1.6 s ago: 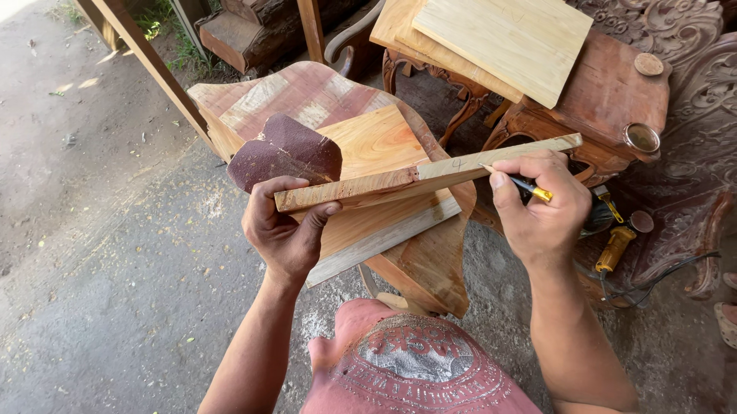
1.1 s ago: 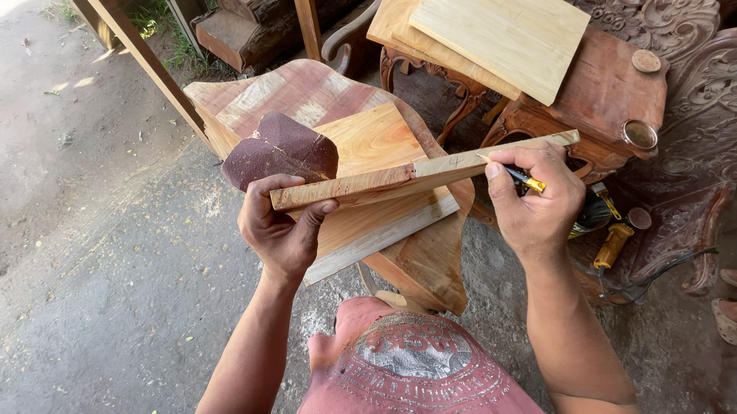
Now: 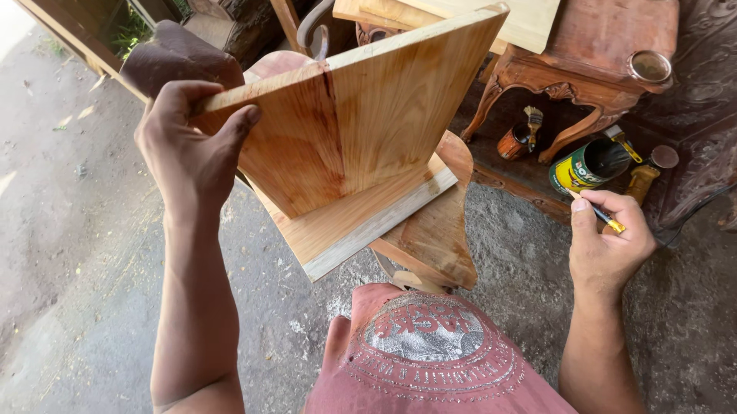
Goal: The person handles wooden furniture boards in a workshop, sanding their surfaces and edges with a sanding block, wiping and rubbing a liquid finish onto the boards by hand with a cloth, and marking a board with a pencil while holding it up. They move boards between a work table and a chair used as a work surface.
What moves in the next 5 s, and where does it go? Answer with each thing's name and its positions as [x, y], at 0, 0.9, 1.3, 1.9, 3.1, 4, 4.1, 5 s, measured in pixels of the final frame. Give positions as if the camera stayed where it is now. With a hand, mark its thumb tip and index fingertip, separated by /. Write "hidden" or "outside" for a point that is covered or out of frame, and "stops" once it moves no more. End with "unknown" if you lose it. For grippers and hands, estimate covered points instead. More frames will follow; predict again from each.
two-tone wooden board with reddish band: [357, 124] [354, 129] [357, 126] [388, 158] [332, 128] [375, 187] stops
short black and yellow pencil: [599, 213] [559, 199] [548, 203] [549, 177] [531, 194] [339, 206] [335, 208] [318, 195]
maroon sandpaper piece: [182, 63] [205, 74] [216, 72] [251, 142] hidden [305, 267] [310, 267] [263, 302]
left hand: [249, 114]/[219, 98] [278, 127]/[237, 114] [282, 123]/[245, 110] [320, 181]/[280, 169] [246, 87]/[236, 81] [296, 270]/[273, 279] [299, 269]/[284, 277] [247, 292]/[231, 284]
right hand: [578, 201]/[585, 198] [536, 192]/[544, 187] [527, 194]/[534, 191] [522, 161]/[535, 158] [514, 189]/[519, 184] [330, 209]/[329, 204] [327, 212]/[325, 208] [310, 198]/[309, 194]

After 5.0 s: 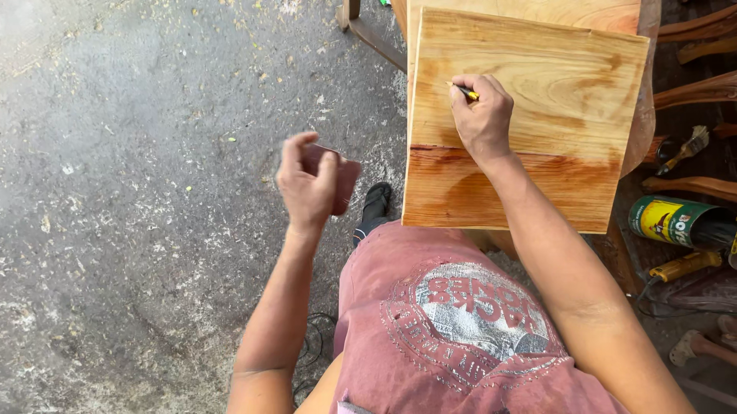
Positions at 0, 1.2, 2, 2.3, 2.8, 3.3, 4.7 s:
two-tone wooden board with reddish band: [521, 122] [521, 122] [514, 136] [548, 130] [630, 280] [717, 347] outside
short black and yellow pencil: [465, 91] [470, 125] [602, 256] [609, 322] outside outside outside
maroon sandpaper piece: [336, 178] [373, 229] [420, 250] [491, 271] outside outside outside
left hand: [325, 156]/[312, 135] [393, 188]/[383, 187] [464, 214]/[459, 213] [533, 223]/[518, 235] [663, 396]/[653, 383] outside outside
right hand: [453, 88]/[456, 82] [463, 119]/[463, 116] [590, 248]/[601, 245] [603, 316]/[611, 315] outside/[631, 413] outside outside

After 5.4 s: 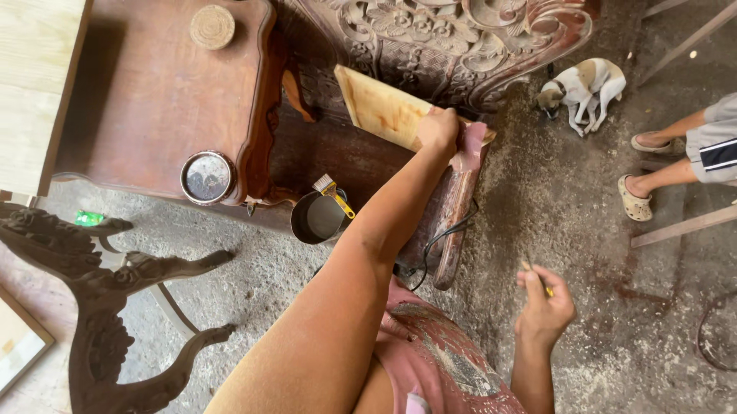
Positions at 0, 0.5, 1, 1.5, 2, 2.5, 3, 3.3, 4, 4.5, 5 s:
two-tone wooden board with reddish band: [397, 113] [418, 112] [413, 118] outside stops
short black and yellow pencil: [538, 279] [515, 259] [509, 238] [464, 219] [377, 228] hidden hidden hidden hidden hidden hidden
maroon sandpaper piece: [472, 144] [351, 123] [315, 99] [278, 214] [233, 350] [220, 378] [206, 383] outside outside outside outside
left hand: [453, 97]/[442, 111] [405, 99]/[390, 56] [382, 81]/[364, 60] [368, 190]/[363, 177] [219, 311]/[209, 302] [219, 340]/[209, 330] [189, 383]/[179, 379] outside outside outside outside
right hand: [531, 274]/[536, 266] [505, 255]/[512, 247] [497, 236]/[506, 228] [466, 222]/[469, 212] [377, 227]/[381, 218] [397, 209]/[425, 193] [231, 405]/[205, 376] outside outside outside outside

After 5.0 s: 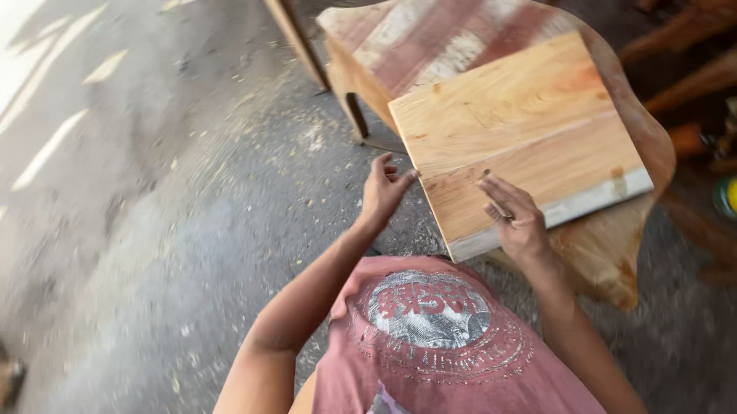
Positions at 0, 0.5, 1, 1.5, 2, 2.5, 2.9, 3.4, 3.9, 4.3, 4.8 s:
wooden board with pale grey strip: [518, 144] [528, 145] [649, 160] [691, 167] [685, 188] [722, 200] [722, 210] [629, 183] [610, 168] [608, 165] [622, 164]
maroon sandpaper piece: [499, 207] [537, 270] outside [625, 81] [579, 74] [653, 132] [698, 158] outside outside outside outside
left hand: [419, 172]/[391, 151] [447, 124]/[448, 123] [534, 110]/[572, 58] [542, 126]/[560, 111] [541, 152]/[569, 126] [547, 136]/[582, 120] [525, 145]/[568, 122] [528, 138]/[576, 114] [518, 97]/[555, 85] [561, 72]/[602, 54] [661, 160]/[656, 102]
right hand: [483, 207]/[479, 187] [528, 269]/[545, 256] [720, 275]/outside [560, 114]/[574, 70] [524, 124]/[536, 84] [679, 178]/[719, 145] [705, 174]/outside outside outside outside outside

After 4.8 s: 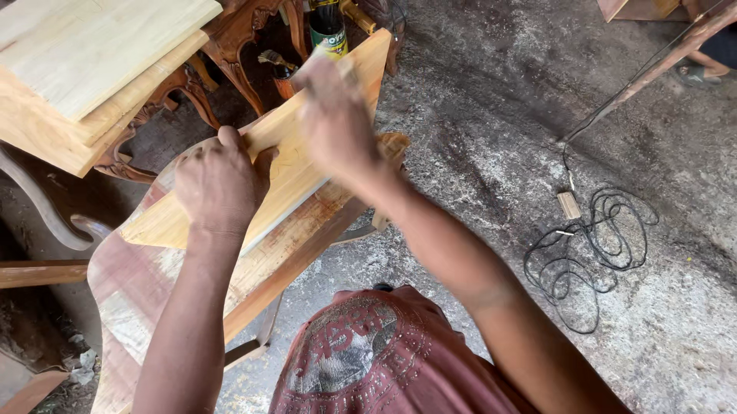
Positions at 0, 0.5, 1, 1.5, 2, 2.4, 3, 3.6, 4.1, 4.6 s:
wooden board with pale grey strip: [282, 161] [291, 160] [294, 150] [288, 143] [288, 144] [262, 148] [266, 122] [252, 132] [229, 169] [236, 159]
maroon sandpaper piece: [326, 66] [346, 52] [361, 35] [353, 42] [372, 122] [429, 142] [423, 94] [153, 126] [242, 22] [247, 36]
left hand: [275, 150]/[229, 154] [279, 153]/[234, 154] [277, 151]/[235, 149] [271, 145]/[229, 151] [259, 144]/[212, 150] [331, 97]/[301, 55] [193, 134]/[143, 114] [183, 207]/[160, 191] [179, 199]/[159, 190] [203, 206]/[186, 198]
right hand: [324, 89]/[325, 89] [325, 96]/[324, 84] [333, 68]/[337, 60] [336, 61]/[331, 44] [366, 109]/[363, 118] [430, 128]/[428, 123] [432, 101]/[430, 87] [182, 169]/[140, 144] [228, 78]/[197, 53] [215, 85]/[216, 91]

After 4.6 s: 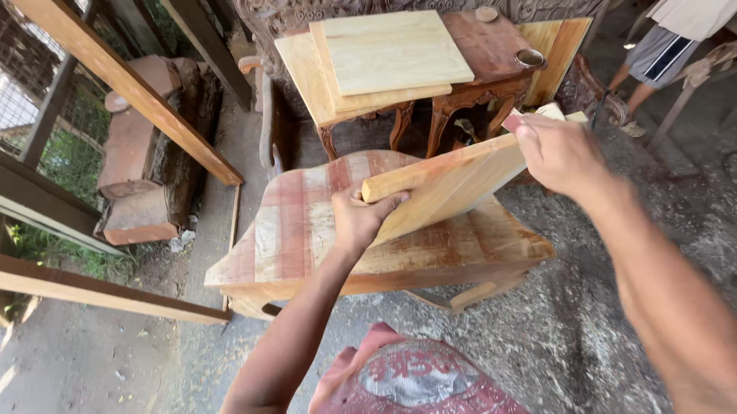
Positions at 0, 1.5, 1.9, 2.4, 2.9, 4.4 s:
wooden board with pale grey strip: [449, 184] [434, 190] [443, 186] [430, 169] [417, 166] [380, 190]
maroon sandpaper piece: [533, 118] [539, 118] [566, 109] [581, 116] [557, 242] [331, 168]
left hand: [405, 199]/[396, 186] [389, 194]/[382, 182] [391, 197]/[383, 184] [369, 178]/[363, 166] [490, 126]/[481, 87] [303, 201]/[287, 179]
right hand: [487, 134]/[477, 136] [525, 125]/[513, 118] [544, 113]/[550, 121] [570, 131]/[566, 121] [563, 247]/[556, 236] [342, 197]/[331, 174]

